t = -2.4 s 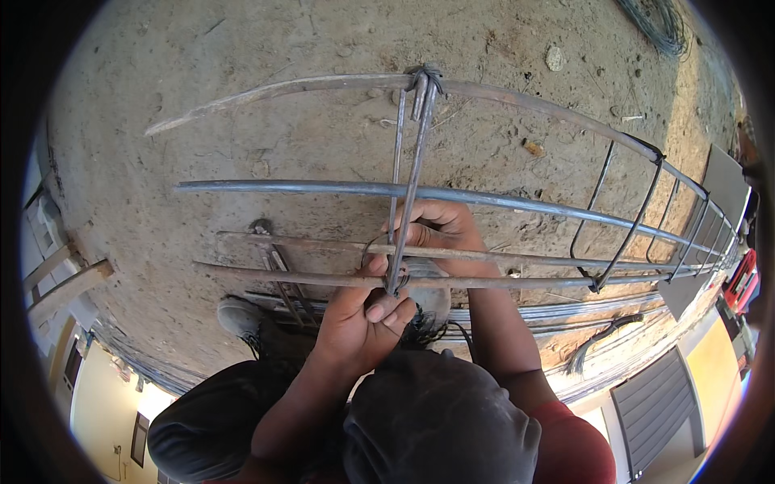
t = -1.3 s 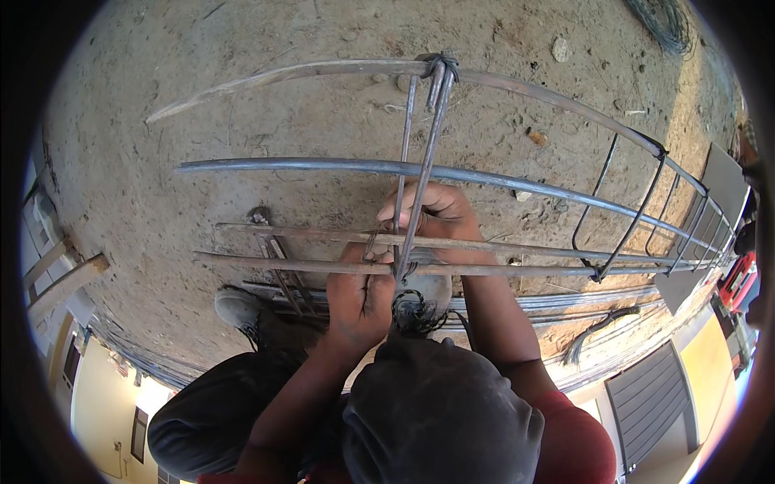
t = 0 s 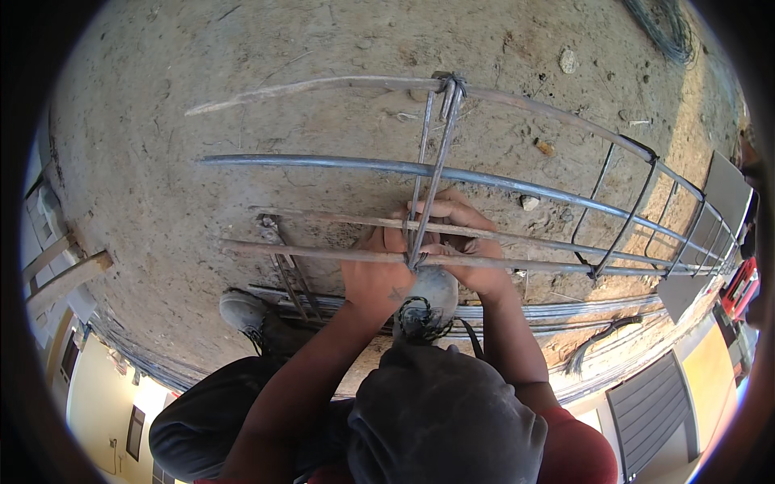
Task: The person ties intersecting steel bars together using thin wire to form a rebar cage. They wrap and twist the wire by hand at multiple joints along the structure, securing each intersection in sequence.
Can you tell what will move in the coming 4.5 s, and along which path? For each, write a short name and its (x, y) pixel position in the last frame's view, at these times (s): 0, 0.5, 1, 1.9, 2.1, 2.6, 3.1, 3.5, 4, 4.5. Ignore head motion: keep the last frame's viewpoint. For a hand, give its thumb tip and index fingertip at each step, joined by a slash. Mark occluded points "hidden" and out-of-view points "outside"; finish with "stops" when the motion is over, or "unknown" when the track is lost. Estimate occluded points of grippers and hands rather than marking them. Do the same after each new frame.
left hand: (416, 241)/(403, 220) (426, 235)/(414, 191) (384, 226)/(395, 222) (377, 186)/(387, 186) (378, 183)/(393, 189) (373, 193)/(395, 198) (375, 189)/(389, 187) (370, 201)/(388, 204) (401, 199)/(419, 197) (381, 217)/(387, 223)
right hand: (417, 250)/(415, 210) (410, 244)/(417, 216) (391, 256)/(410, 218) (415, 231)/(418, 218) (412, 240)/(415, 228) (403, 263)/(415, 247) (409, 254)/(418, 257) (409, 254)/(413, 253) (405, 263)/(409, 251) (409, 250)/(408, 237)

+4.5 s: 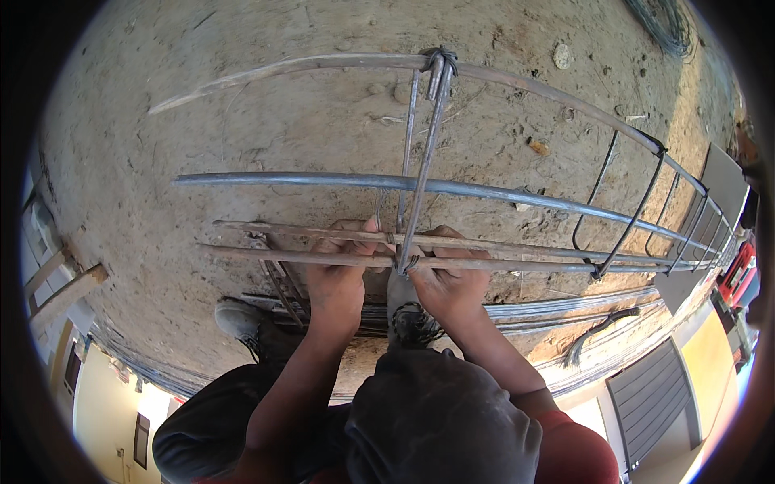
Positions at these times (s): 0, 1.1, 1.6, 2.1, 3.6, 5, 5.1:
left hand: (368, 227)/(375, 232) (374, 211)/(380, 202) (380, 222)/(402, 219) (376, 222)/(389, 211) (380, 223)/(381, 204) (377, 211)/(378, 208) (375, 210)/(381, 209)
right hand: (399, 257)/(398, 245) (404, 247)/(405, 216) (411, 242)/(407, 213) (409, 243)/(406, 214) (415, 227)/(401, 214) (412, 244)/(425, 255) (410, 258)/(428, 267)

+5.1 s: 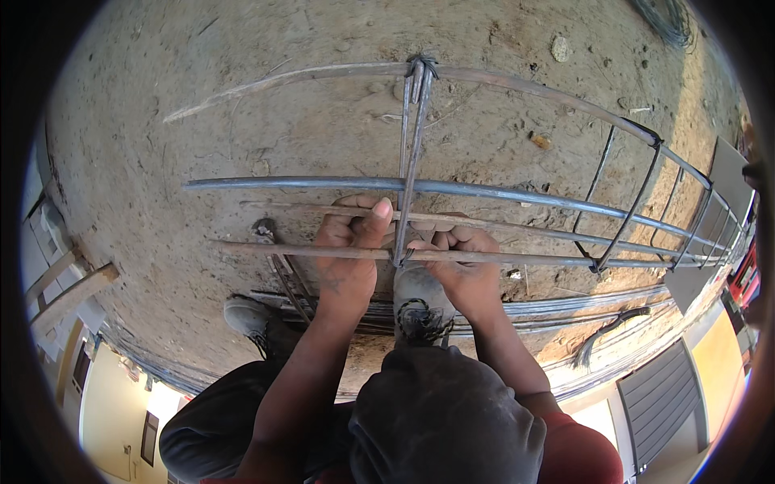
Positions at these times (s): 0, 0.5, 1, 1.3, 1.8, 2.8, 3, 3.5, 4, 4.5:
thin dark tie wire: (397, 219) (397, 212) (396, 219) (396, 218) (397, 219) (393, 208) (392, 205) (396, 211) (413, 225) (411, 223)
left hand: (378, 206)/(384, 206) (384, 203)/(384, 203) (381, 207)/(377, 220) (380, 207)/(378, 208) (381, 207)/(382, 203) (373, 203)/(379, 195) (370, 197)/(378, 191) (377, 206)/(380, 195) (372, 217)/(377, 210) (368, 215)/(379, 212)
right hand: (414, 254)/(431, 263) (415, 241)/(421, 226) (427, 239)/(430, 229) (429, 265)/(425, 239) (446, 208)/(452, 203) (464, 263)/(480, 236) (469, 286)/(472, 273) (478, 236)/(487, 205) (442, 265)/(438, 244) (455, 310)/(445, 260)

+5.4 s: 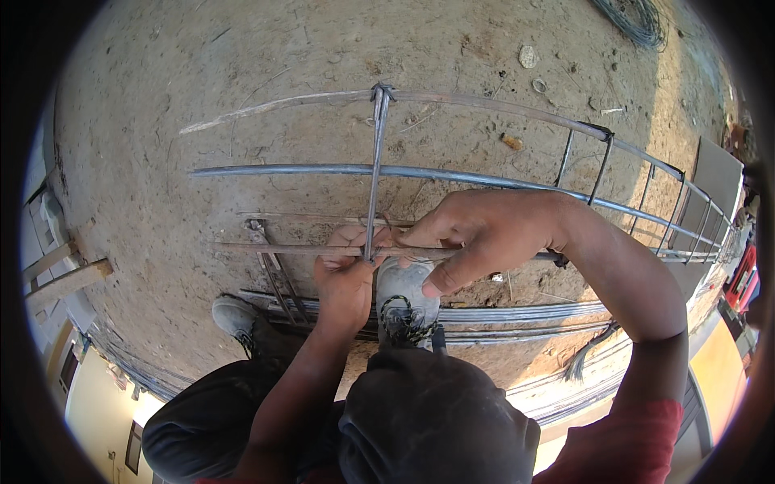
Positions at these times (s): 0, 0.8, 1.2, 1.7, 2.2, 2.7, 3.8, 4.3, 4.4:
left hand: (379, 250)/(368, 228) (410, 258)/(374, 218) (424, 252)/(374, 214) (422, 250)/(371, 213) (425, 257)/(379, 228) (417, 249)/(370, 212) (385, 240)/(367, 212) (365, 251)/(379, 256) (361, 251)/(375, 256)
right hand: (430, 294)/(412, 264) (432, 268)/(419, 253) (417, 266)/(413, 245) (389, 266)/(383, 196) (390, 269)/(391, 218) (449, 289)/(444, 257) (413, 202)/(400, 180) (381, 197)/(361, 194) (376, 204)/(358, 203)

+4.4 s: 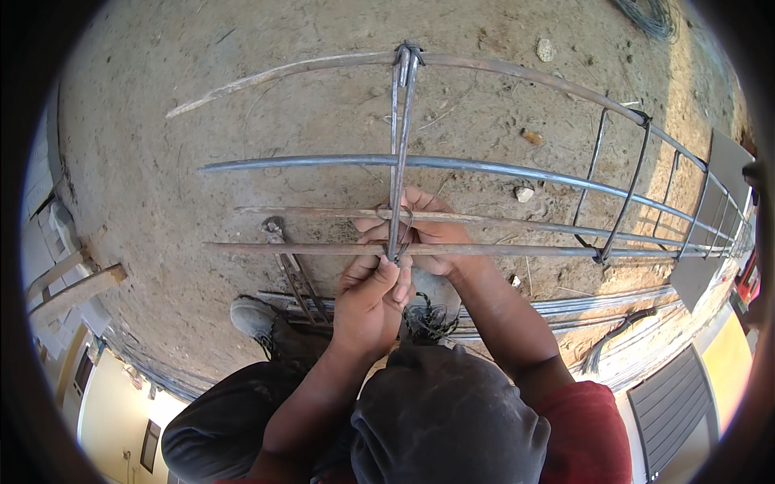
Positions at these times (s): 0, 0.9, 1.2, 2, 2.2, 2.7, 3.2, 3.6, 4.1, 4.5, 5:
thin dark tie wire: (404, 218) (391, 214) (393, 213) (419, 197) (413, 191) (410, 194) (415, 197) (419, 198) (411, 199) (409, 196) (421, 222)
left hand: (385, 252)/(399, 257) (379, 234)/(380, 231) (378, 227)/(378, 219) (393, 209)/(392, 205) (397, 208)/(397, 200) (402, 205)/(399, 197) (389, 209)/(399, 195) (401, 211)/(396, 206) (411, 226)/(400, 227) (425, 239)/(410, 228) (388, 213)/(397, 202)
right hand: (399, 204)/(380, 203) (412, 202)/(408, 203) (413, 211)/(405, 200) (436, 194)/(428, 174) (436, 194)/(431, 184) (439, 213)/(439, 200) (443, 202)/(426, 195) (443, 206)/(433, 206) (424, 213)/(428, 197) (419, 205)/(419, 195) (426, 216)/(421, 195)

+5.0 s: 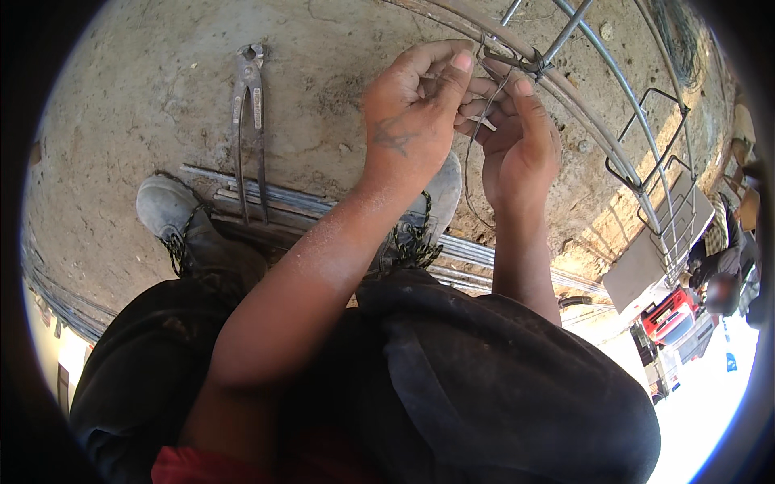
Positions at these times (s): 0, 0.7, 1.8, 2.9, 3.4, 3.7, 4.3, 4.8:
thin dark tie wire: (492, 91) (493, 60) (493, 74) (480, 83) (485, 74) (507, 77) (508, 85) (510, 65)
left hand: (472, 58)/(472, 58) (452, 43)/(467, 76) (478, 35)/(467, 69) (469, 105)/(442, 96) (464, 86)/(443, 77) (477, 53)/(464, 85) (416, 3)/(467, 15) (343, 130)/(315, 108)
right hand: (511, 82)/(486, 70) (512, 106)/(498, 79) (504, 103)/(499, 86) (464, 105)/(464, 90) (471, 94)/(473, 82) (492, 102)/(489, 93) (515, 99)/(497, 91) (521, 76)/(503, 89)

